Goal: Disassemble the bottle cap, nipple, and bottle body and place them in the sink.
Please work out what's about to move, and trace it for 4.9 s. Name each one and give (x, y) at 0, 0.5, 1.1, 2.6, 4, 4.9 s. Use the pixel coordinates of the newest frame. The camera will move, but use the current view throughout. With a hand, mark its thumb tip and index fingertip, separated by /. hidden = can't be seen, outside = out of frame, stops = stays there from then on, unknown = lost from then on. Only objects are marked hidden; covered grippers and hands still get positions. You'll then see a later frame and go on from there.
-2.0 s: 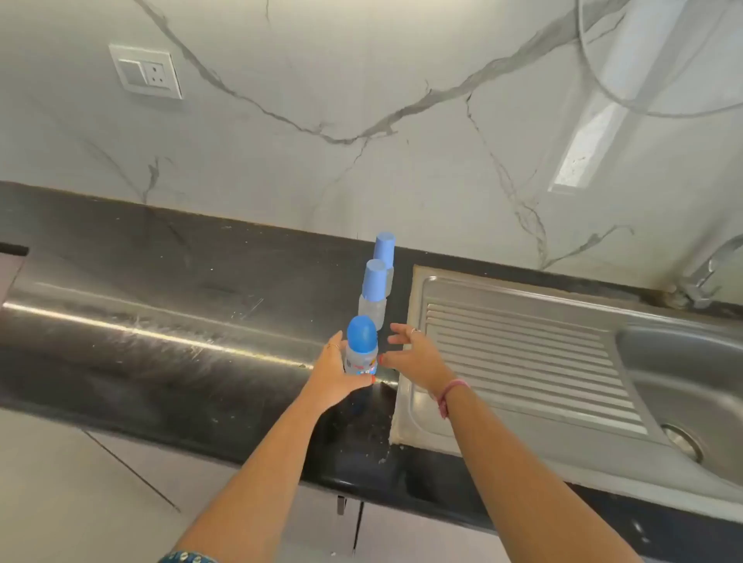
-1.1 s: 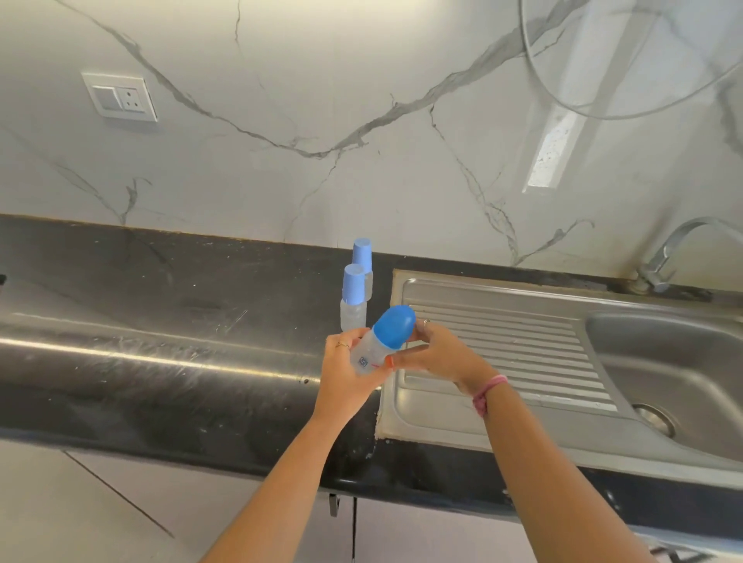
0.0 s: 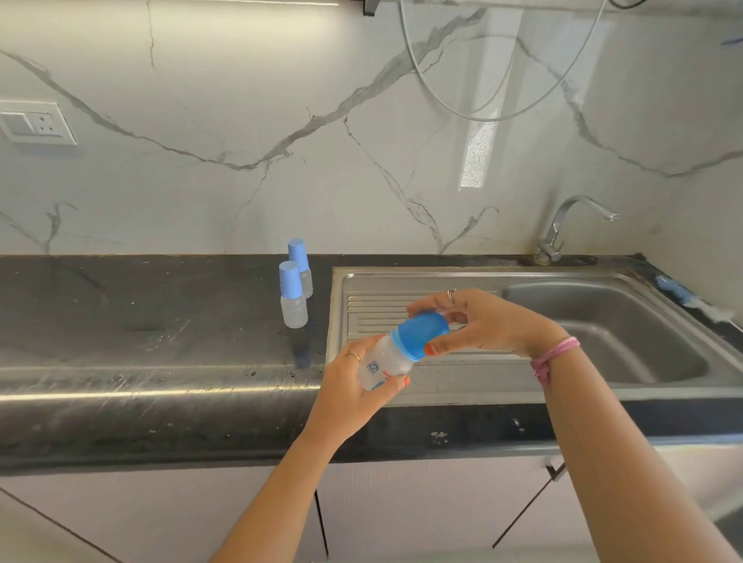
clear printed baby bottle body: (382, 361) (415, 366) (541, 372) (574, 319) (592, 310) (593, 293)
dark blue domed bottle cap: (425, 332) (478, 320) (637, 326) (633, 367) (635, 378) (635, 378)
bright blue screw ring: (404, 345) (437, 347) (544, 348) (579, 306) (612, 298) (615, 284)
clear silicone nipple: hidden (449, 337) (546, 329) (582, 296) (624, 291) (629, 279)
left hand: (407, 375)/(390, 339) (440, 380)/(416, 340) (565, 381)/(528, 354) (590, 327)/(565, 306) (612, 319)/(582, 295) (610, 305)/(597, 282)
right hand: (425, 349)/(406, 310) (474, 339)/(459, 299) (623, 330)/(613, 311) (638, 368)/(618, 364) (618, 291)/(603, 298) (618, 282)/(598, 282)

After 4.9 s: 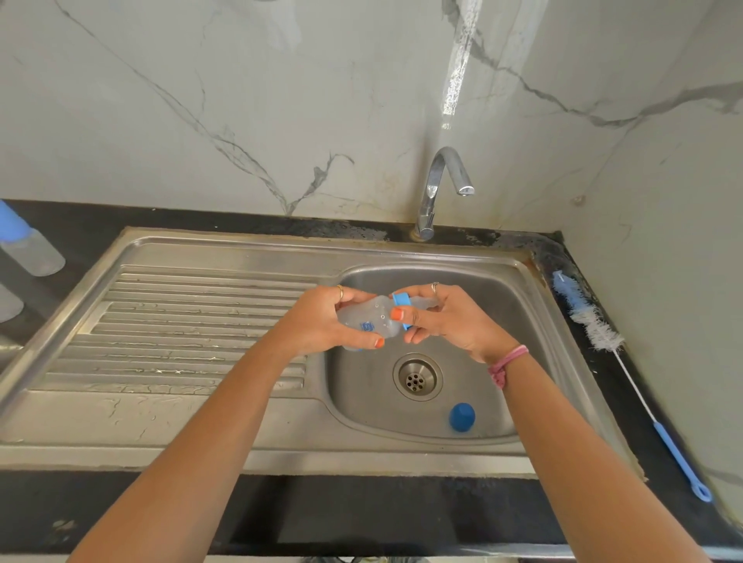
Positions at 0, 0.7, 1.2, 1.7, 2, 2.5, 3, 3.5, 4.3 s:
clear printed baby bottle body: (367, 320) (397, 299) (372, 269) (389, 271) (393, 270) (400, 259) (395, 264) (385, 346) (379, 403)
bright blue screw ring: (403, 310) (401, 270) (399, 236) (410, 251) (417, 251) (419, 251) (447, 254) (454, 292) (451, 313)
clear silicone nipple: (425, 303) (451, 270) (415, 216) (430, 232) (434, 239) (434, 236) hidden hidden hidden
left hand: (383, 344)/(383, 302) (424, 310)/(389, 279) (362, 249)/(394, 263) (379, 260)/(394, 271) (380, 262)/(394, 274) (380, 261)/(388, 274) (394, 277)/(374, 274) (379, 373)/(375, 331) (368, 417)/(369, 386)
right hand: (394, 312)/(387, 301) (404, 266)/(405, 270) (395, 255)/(407, 221) (402, 251)/(409, 223) (400, 251)/(414, 233) (424, 261)/(420, 225) (445, 236)/(444, 238) (448, 274)/(456, 274) (439, 297)/(448, 293)

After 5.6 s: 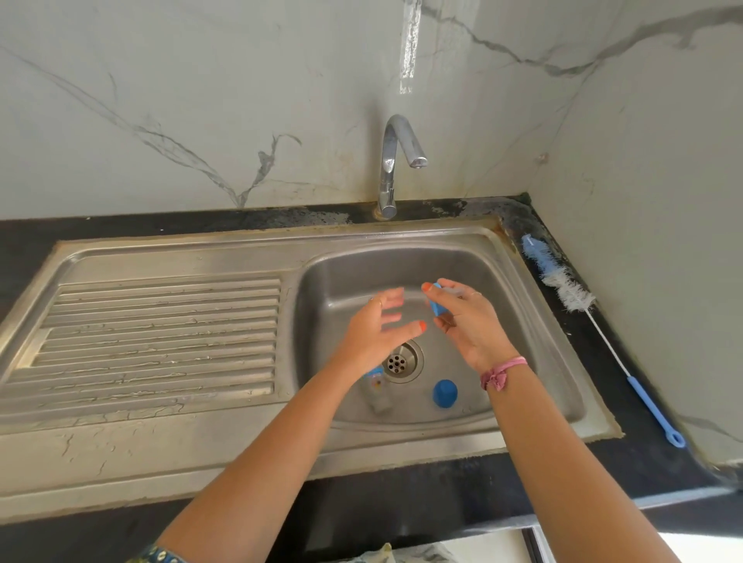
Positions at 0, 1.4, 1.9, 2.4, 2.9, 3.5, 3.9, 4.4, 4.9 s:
bright blue screw ring: (438, 300) (434, 297) (430, 296) (423, 284) (409, 284) (422, 295) (421, 298) (410, 295) (402, 294)
clear silicone nipple: hidden (438, 298) (440, 292) (443, 285) (422, 286) (429, 295) (428, 300) (434, 293) (420, 291)
left hand: (425, 324)/(404, 290) (452, 296)/(443, 279) (437, 289)/(430, 277) (437, 282)/(425, 266) (424, 277)/(416, 269) (436, 292)/(430, 280) (434, 293)/(434, 284) (430, 292)/(425, 285) (401, 293)/(406, 284)
right hand: (424, 285)/(433, 282) (439, 297)/(434, 285) (431, 295)/(429, 287) (444, 299)/(437, 272) (425, 287)/(426, 278) (435, 295)/(421, 286) (425, 295)/(419, 288) (426, 303)/(421, 279) (417, 300)/(420, 285)

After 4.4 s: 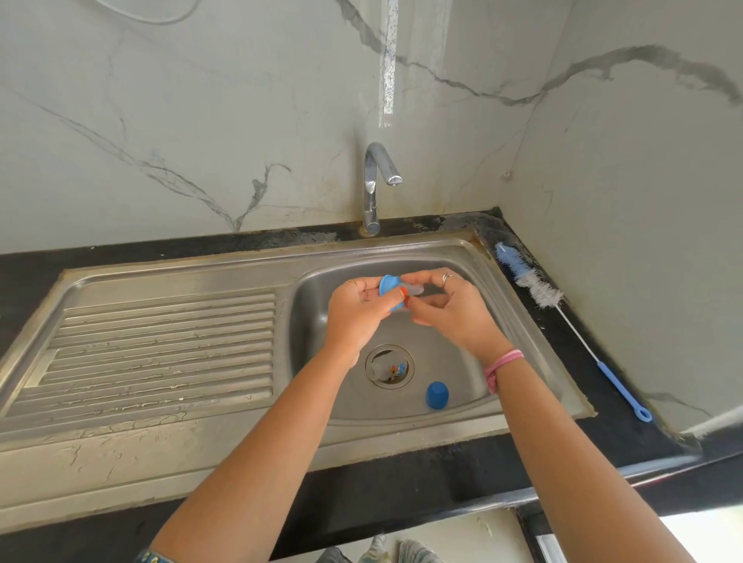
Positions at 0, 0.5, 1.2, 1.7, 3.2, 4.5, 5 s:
bright blue screw ring: (391, 291) (385, 293) (370, 285) (369, 285) (371, 281) (405, 397) (401, 404)
clear silicone nipple: (412, 289) (400, 289) (381, 284) (376, 285) (353, 280) hidden hidden
left hand: (408, 288)/(404, 281) (384, 291)/(388, 284) (373, 280)/(373, 272) (377, 278)/(371, 273) (370, 284)/(365, 268) (361, 392)/(371, 385) (363, 405)/(374, 394)
right hand: (406, 299)/(401, 279) (398, 296)/(400, 284) (382, 288)/(384, 276) (383, 293)/(381, 284) (384, 277)/(382, 269) (412, 395)/(397, 385) (410, 406)/(393, 390)

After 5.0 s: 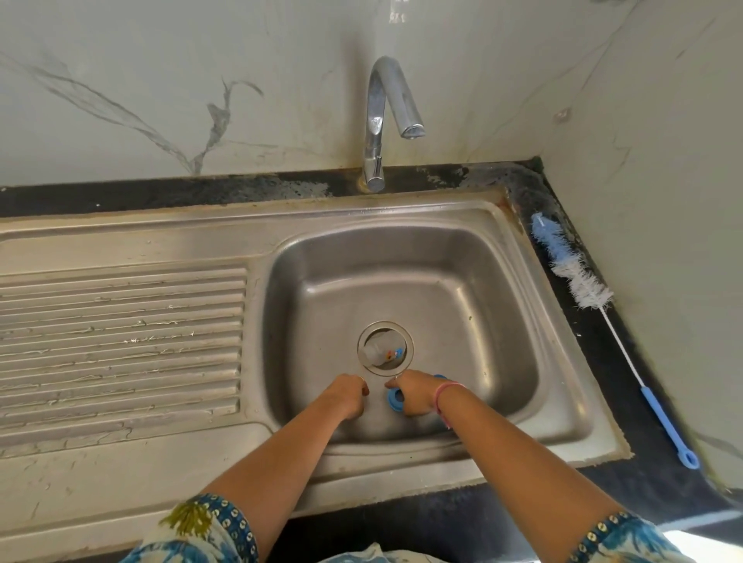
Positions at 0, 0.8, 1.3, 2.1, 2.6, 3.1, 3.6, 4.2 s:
frosted baby bottle body: hidden outside outside outside outside outside (1, 426) (50, 442)
light blue ring with nipple: hidden hidden outside outside outside outside outside (5, 472)
left hand: (352, 398)/(366, 382) (290, 366)/(298, 347) outside outside outside outside outside outside
right hand: (405, 405)/(387, 380) (453, 289)/(448, 285) (189, 325)/(182, 328) outside outside outside outside outside/(40, 468)

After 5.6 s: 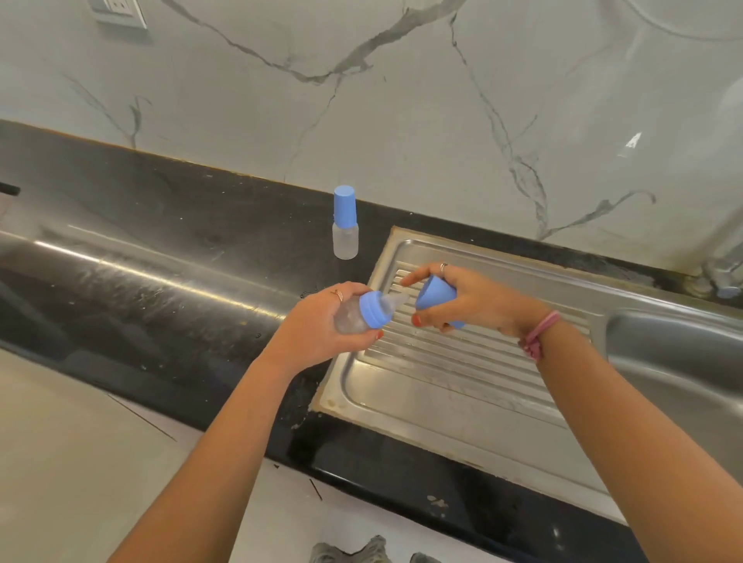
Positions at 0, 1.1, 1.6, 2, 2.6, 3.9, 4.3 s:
frosted baby bottle body: (352, 317) (381, 306) (411, 297) (414, 283) (424, 269) (513, 333) (661, 348)
light blue flat-topped bottle cap: (439, 300) (430, 330) (453, 327) (466, 316) (488, 290) (586, 364) outside
light blue ring with nipple: (376, 309) (399, 287) (428, 278) (430, 264) (435, 247) (531, 323) (722, 339)
left hand: (381, 330)/(376, 294) (408, 324)/(391, 271) (413, 297)/(398, 248) (424, 306)/(413, 229) (437, 288)/(412, 209) (530, 367)/(528, 301) (691, 377)/(652, 323)
right hand: (413, 326)/(406, 291) (381, 296)/(390, 286) (413, 275)/(420, 296) (415, 276)/(419, 277) (432, 257)/(429, 245) (531, 326)/(526, 318) (721, 344)/(720, 331)

